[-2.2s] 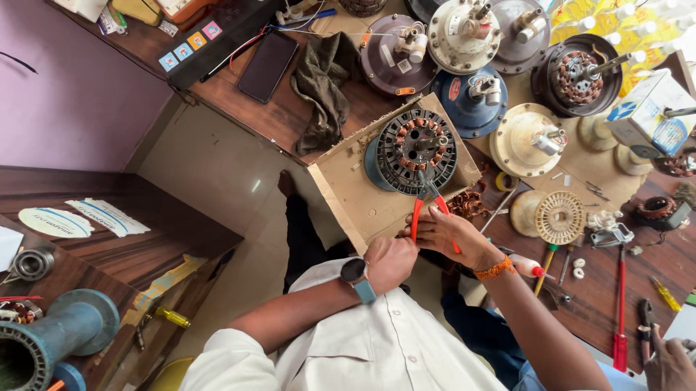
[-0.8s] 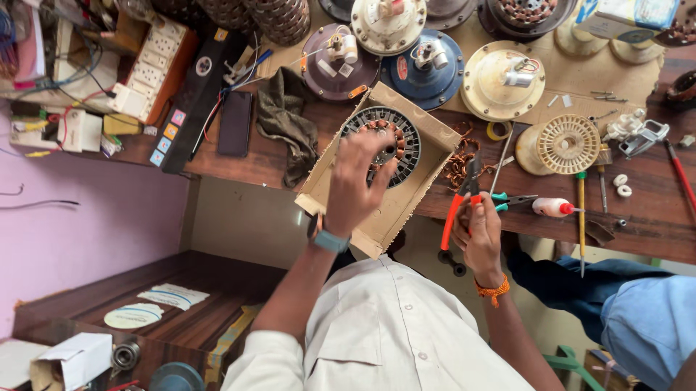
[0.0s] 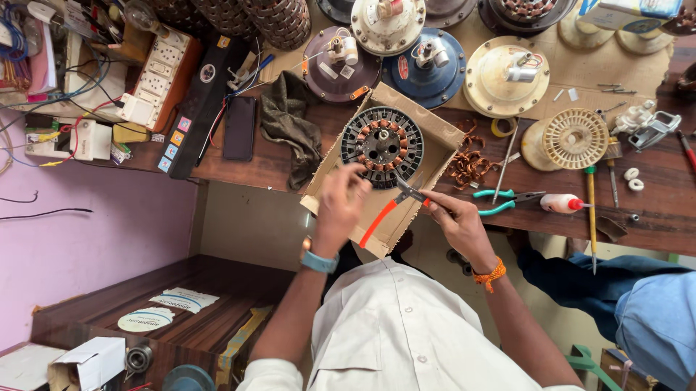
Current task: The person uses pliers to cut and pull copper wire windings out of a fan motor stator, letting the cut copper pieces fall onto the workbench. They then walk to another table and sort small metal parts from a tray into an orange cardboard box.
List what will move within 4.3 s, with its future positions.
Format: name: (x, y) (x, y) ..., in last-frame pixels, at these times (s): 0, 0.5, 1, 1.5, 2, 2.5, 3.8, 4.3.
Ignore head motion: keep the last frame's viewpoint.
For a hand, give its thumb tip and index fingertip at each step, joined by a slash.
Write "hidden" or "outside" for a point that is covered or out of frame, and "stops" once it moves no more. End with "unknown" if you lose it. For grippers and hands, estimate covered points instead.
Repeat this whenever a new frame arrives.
red-handled cutting pliers: (402, 198) (395, 189) (397, 190) (400, 184) (404, 187) (419, 184) (449, 174) (432, 188)
left hand: (368, 183)/(361, 169) (372, 110)/(377, 104) (373, 114)/(366, 89) (375, 108)/(386, 108) (359, 206)/(359, 211) (426, 239)/(417, 253) (408, 220)/(412, 219) (428, 204)/(440, 221)
right hand: (432, 206)/(423, 192) (423, 193)/(417, 182) (422, 196)/(422, 176) (420, 186)/(410, 173) (440, 191)/(428, 173) (440, 184)/(417, 194) (447, 183)/(447, 173) (446, 191)/(442, 173)

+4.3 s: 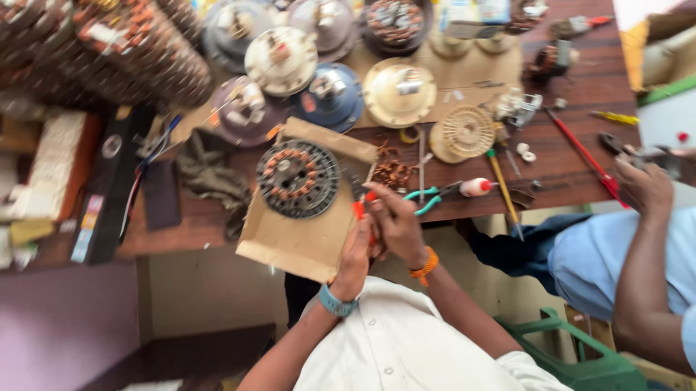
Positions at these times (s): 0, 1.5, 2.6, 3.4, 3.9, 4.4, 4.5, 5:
red-handled cutting pliers: (361, 204) (323, 222) (314, 219) (313, 216) (326, 212) (328, 218) stops
left hand: (362, 220)/(377, 233) (311, 163)/(303, 155) (304, 172)/(309, 155) (281, 197)/(268, 179) (331, 262)/(331, 269) (341, 259)/(339, 268) (321, 253)/(325, 248) (316, 245)/(316, 243)
right hand: (374, 204)/(367, 189) (350, 223)/(338, 223) (330, 225)/(322, 202) (338, 219)/(321, 213) (345, 218)/(338, 208) (336, 226)/(328, 240) (332, 235)/(334, 242) (329, 235)/(323, 235)

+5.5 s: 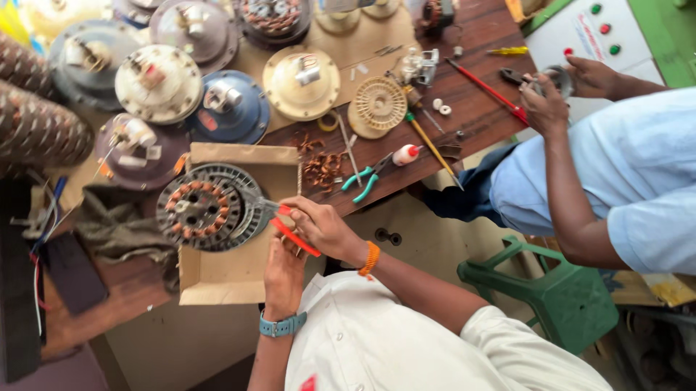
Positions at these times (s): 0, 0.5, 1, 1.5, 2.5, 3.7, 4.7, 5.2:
red-handled cutting pliers: (274, 213) (274, 215) (261, 222) (264, 239) (270, 226) (283, 215) (270, 210) (271, 211)
fan stator with copper windings: (200, 209) (200, 209) (214, 204) (225, 208) (210, 209) stops
left hand: (277, 243)/(293, 228) (243, 251)/(241, 242) (216, 175)/(204, 168) (239, 192)/(229, 166) (294, 276)/(299, 282) (287, 247)/(295, 244) (234, 253)/(246, 255) (210, 245)/(206, 237)
right hand: (296, 213)/(286, 208) (310, 213)/(289, 203) (287, 211)/(274, 206) (292, 231)/(279, 210) (290, 224)/(279, 219) (300, 222)/(296, 217) (302, 199)/(283, 193) (297, 200)/(284, 194)

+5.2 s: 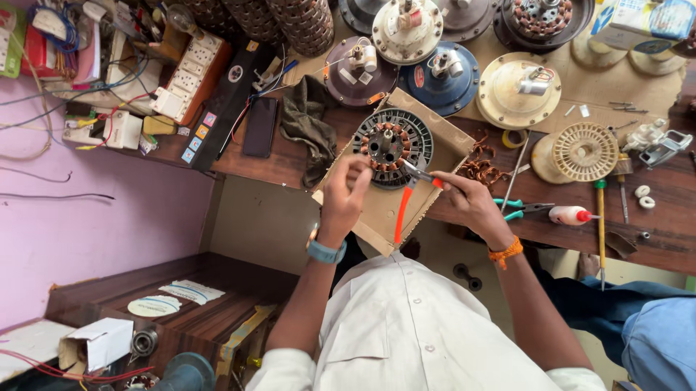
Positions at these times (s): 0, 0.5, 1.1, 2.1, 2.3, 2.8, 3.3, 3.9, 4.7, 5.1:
red-handled cutting pliers: (418, 180) (420, 184) (419, 193) (407, 194) (407, 192) (410, 187) (422, 187) (421, 201) (526, 185) (522, 192)
fan stator with copper windings: (386, 147) (394, 148) (394, 161) (394, 164) (393, 158) (392, 151) stops
left hand: (367, 173)/(367, 165) (398, 141)/(396, 137) (389, 111)/(384, 122) (406, 113)/(405, 119) (405, 102)/(400, 110) (389, 226)/(386, 239) (429, 235)/(422, 247) (369, 195)/(371, 196) (374, 214)/(375, 209) (380, 232)/(380, 223)
right hand: (446, 187)/(437, 175) (445, 190)/(434, 182) (448, 197)/(441, 197) (433, 202)/(426, 191) (434, 199)/(423, 192) (439, 196)/(426, 183) (435, 195)/(413, 216) (418, 221)/(418, 225) (511, 194)/(539, 173) (495, 211)/(494, 206)

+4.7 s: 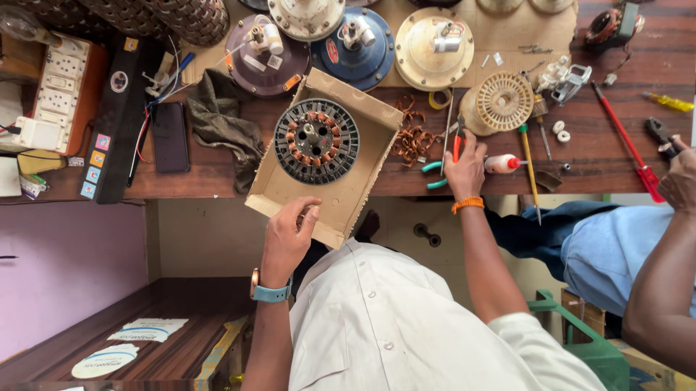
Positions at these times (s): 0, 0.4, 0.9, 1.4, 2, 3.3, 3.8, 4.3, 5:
left hand: (316, 208)/(316, 202) (327, 224)/(326, 214) (298, 255)/(298, 250) outside outside outside outside outside outside
right hand: (446, 152)/(467, 127) (434, 173)/(432, 169) (347, 229)/(344, 230) (312, 280)/(311, 282) (285, 288)/(282, 290) outside outside outside outside

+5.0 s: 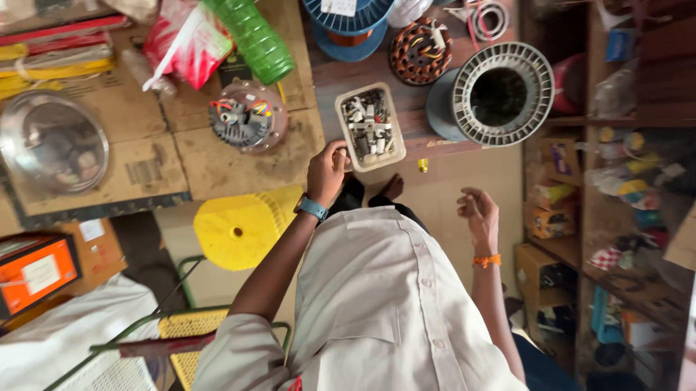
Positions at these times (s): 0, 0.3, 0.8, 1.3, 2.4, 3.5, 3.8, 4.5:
beige plastic tray of small parts: (370, 127) (370, 127) (370, 127) (370, 127) (369, 140) stops
handful of small metal and white parts: hidden hidden hidden hidden (395, 150) (420, 187) (424, 185) (429, 187)
left hand: (346, 146)/(346, 137) (320, 168)/(324, 166) (300, 163)/(304, 160) (340, 150)/(338, 133) (357, 138)/(346, 112) (364, 166)/(391, 151) (371, 156)/(378, 156) (347, 147)/(363, 150)
right hand: (466, 186)/(459, 182) (407, 149)/(403, 144) (362, 124)/(362, 97) (355, 163)/(350, 143) (376, 149)/(381, 131) (415, 182)/(416, 172) (419, 179)/(422, 169) (424, 182)/(427, 172)

